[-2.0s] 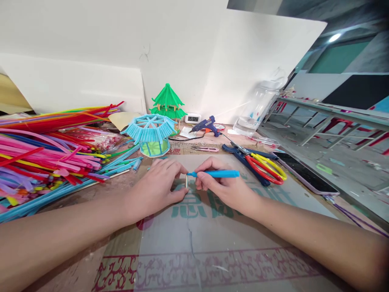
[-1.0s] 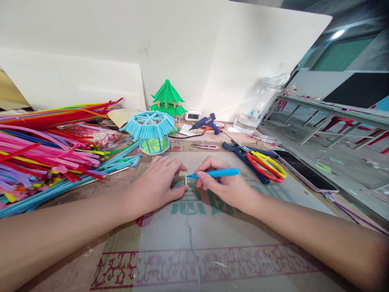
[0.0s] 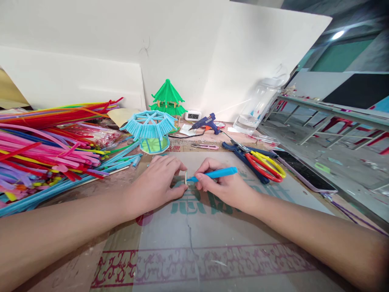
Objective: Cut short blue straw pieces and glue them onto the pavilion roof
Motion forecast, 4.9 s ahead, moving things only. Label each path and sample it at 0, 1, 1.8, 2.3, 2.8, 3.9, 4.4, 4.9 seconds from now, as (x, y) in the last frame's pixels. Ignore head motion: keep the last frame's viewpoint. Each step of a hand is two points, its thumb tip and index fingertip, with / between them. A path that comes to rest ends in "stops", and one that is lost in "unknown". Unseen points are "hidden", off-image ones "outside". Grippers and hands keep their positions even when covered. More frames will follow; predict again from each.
blue marker pen: (213, 174) (212, 174) (213, 174) (213, 175) (219, 167) (220, 165) (217, 172) (216, 174)
right hand: (193, 175)/(199, 179) (194, 175)/(198, 178) (195, 176)/(198, 179) (194, 175)/(198, 180) (201, 168)/(199, 166) (207, 161)/(196, 166) (196, 173)/(204, 175) (196, 174)/(202, 175)

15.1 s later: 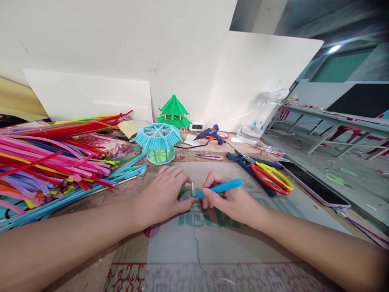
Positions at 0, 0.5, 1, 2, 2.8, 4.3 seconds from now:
right hand: (198, 191)/(206, 193) (200, 188)/(205, 191) (199, 189)/(206, 193) (202, 183)/(205, 186) (200, 185)/(205, 189) (200, 183)/(206, 186)

